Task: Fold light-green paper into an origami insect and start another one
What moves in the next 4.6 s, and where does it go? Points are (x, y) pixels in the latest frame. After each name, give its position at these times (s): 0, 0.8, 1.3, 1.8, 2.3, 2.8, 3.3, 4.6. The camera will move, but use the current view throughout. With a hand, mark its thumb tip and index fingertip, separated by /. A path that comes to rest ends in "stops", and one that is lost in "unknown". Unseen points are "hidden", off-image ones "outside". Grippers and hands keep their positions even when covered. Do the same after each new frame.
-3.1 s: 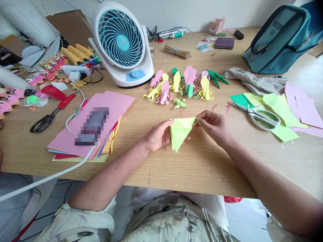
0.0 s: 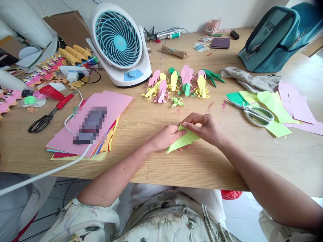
light-green folded paper triangle: (185, 138) (186, 140) (189, 133) (190, 134) (190, 133) (190, 135) (187, 134) (184, 122)
left hand: (191, 130)/(192, 136) (190, 134)/(193, 137) (188, 133)/(189, 138) (187, 137)/(191, 141) (187, 137)/(191, 140) (190, 139)/(191, 141) (188, 133)/(183, 140) (177, 117)/(171, 123)
right hand: (182, 124)/(182, 127) (181, 127)/(184, 129) (185, 122)/(188, 124) (187, 122)/(189, 126) (186, 127)/(186, 125) (186, 130)/(185, 127) (185, 129)/(186, 129) (211, 101)/(195, 104)

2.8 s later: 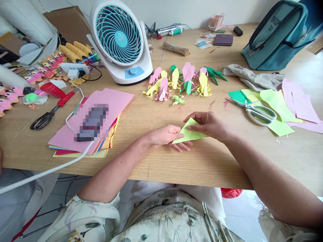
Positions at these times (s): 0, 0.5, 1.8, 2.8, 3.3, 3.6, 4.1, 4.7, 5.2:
light-green folded paper triangle: (191, 133) (188, 132) (185, 120) (190, 122) (188, 121) (180, 116) (186, 121) (186, 129) (189, 126)
left hand: (191, 137)/(192, 140) (189, 131)/(184, 138) (178, 115)/(172, 121) (180, 119)/(178, 124) (178, 117)/(175, 123) (173, 114)/(167, 120) (179, 117)/(174, 123) (183, 118)/(178, 125) (181, 118)/(176, 123)
right hand: (187, 128)/(186, 125) (186, 127)/(187, 127) (212, 98)/(197, 102) (197, 108)/(195, 116) (200, 106)/(194, 113) (220, 95)/(209, 97) (191, 115)/(186, 118) (185, 123)/(187, 126) (188, 119)/(187, 121)

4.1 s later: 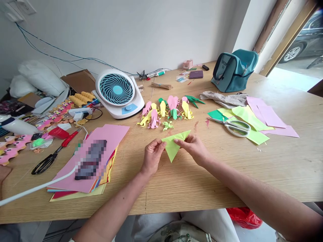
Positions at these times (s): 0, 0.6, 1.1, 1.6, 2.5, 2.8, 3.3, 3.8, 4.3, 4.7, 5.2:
light-green folded paper triangle: (173, 145) (174, 153) (176, 150) (179, 144) (178, 151) (177, 151) (174, 146) (175, 148) (172, 154) (172, 147) (168, 145)
right hand: (173, 141)/(172, 143) (170, 148)/(175, 149) (172, 144)/(173, 146) (179, 136)/(178, 139) (173, 144)/(177, 146) (178, 137)/(184, 141) (179, 135)/(176, 136) (174, 141)/(179, 151) (177, 139)/(178, 140) (176, 137)/(180, 142) (174, 146)/(182, 153)

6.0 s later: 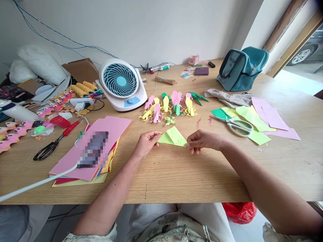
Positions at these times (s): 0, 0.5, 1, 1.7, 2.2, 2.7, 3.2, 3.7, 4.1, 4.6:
light-green folded paper triangle: (173, 138) (182, 144) (179, 141) (181, 140) (179, 147) (179, 152) (176, 159) (177, 165) (176, 166) (179, 159)
left hand: (163, 135)/(164, 134) (170, 143)/(172, 138) (170, 141)/(168, 143) (165, 138)/(166, 143) (165, 139)/(166, 145) (167, 141)/(166, 147) (164, 144)/(161, 151) (163, 149)/(161, 153) (167, 147)/(165, 152) (162, 149)/(160, 153)
right hand: (186, 149)/(191, 151) (181, 144)/(181, 140) (179, 141)/(183, 140) (180, 140)/(182, 139) (182, 139)/(175, 137) (181, 151)/(180, 150) (185, 153)/(181, 158) (186, 163)/(183, 163) (185, 165)/(187, 166) (185, 159)/(188, 159)

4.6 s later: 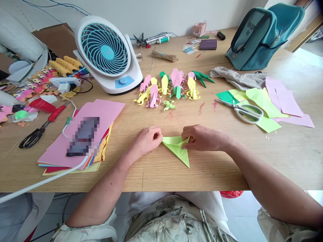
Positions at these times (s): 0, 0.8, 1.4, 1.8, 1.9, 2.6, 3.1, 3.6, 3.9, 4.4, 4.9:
left hand: (159, 137)/(157, 141) (174, 148)/(174, 143) (179, 143)/(178, 144) (179, 141)/(177, 144) (179, 142)/(177, 143) (163, 141)/(162, 141) (159, 142)/(160, 144) (159, 142)/(160, 144) (159, 144)/(163, 142) (161, 141)/(163, 143) (161, 140)/(161, 144)
right hand: (184, 148)/(188, 147) (185, 146)/(189, 145) (188, 138)/(191, 140) (183, 140)/(186, 140) (183, 141)/(187, 141) (185, 140)/(188, 141) (185, 140)/(188, 141) (186, 139)/(188, 141) stops

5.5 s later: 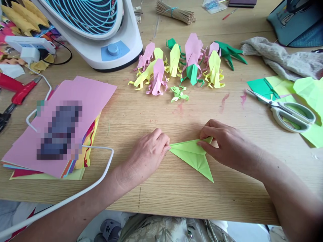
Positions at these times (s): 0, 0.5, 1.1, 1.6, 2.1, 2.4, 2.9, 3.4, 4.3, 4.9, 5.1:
light-green folded paper triangle: (195, 155) (194, 154) (194, 154) (193, 154) (194, 153) (194, 152) (194, 152) (195, 153) (198, 152) (196, 147) (196, 147)
left hand: (167, 145)/(165, 149) (166, 145)/(169, 143) (178, 168)/(188, 156) (176, 168)/(186, 155) (177, 169)/(186, 156) (177, 170)/(186, 156) (179, 171)/(186, 157) (179, 173)/(187, 156) (185, 166)/(195, 152) (182, 167)/(193, 149) (181, 168)/(192, 150)
right hand: (202, 142)/(203, 144) (202, 140)/(202, 143) (202, 141)/(202, 144) (201, 141)/(203, 144) (201, 141)/(203, 143) (201, 141)/(202, 143) (202, 140)/(203, 143) (202, 140)/(202, 143) (216, 164)/(203, 155) (206, 170)/(198, 152) (208, 171)/(200, 155)

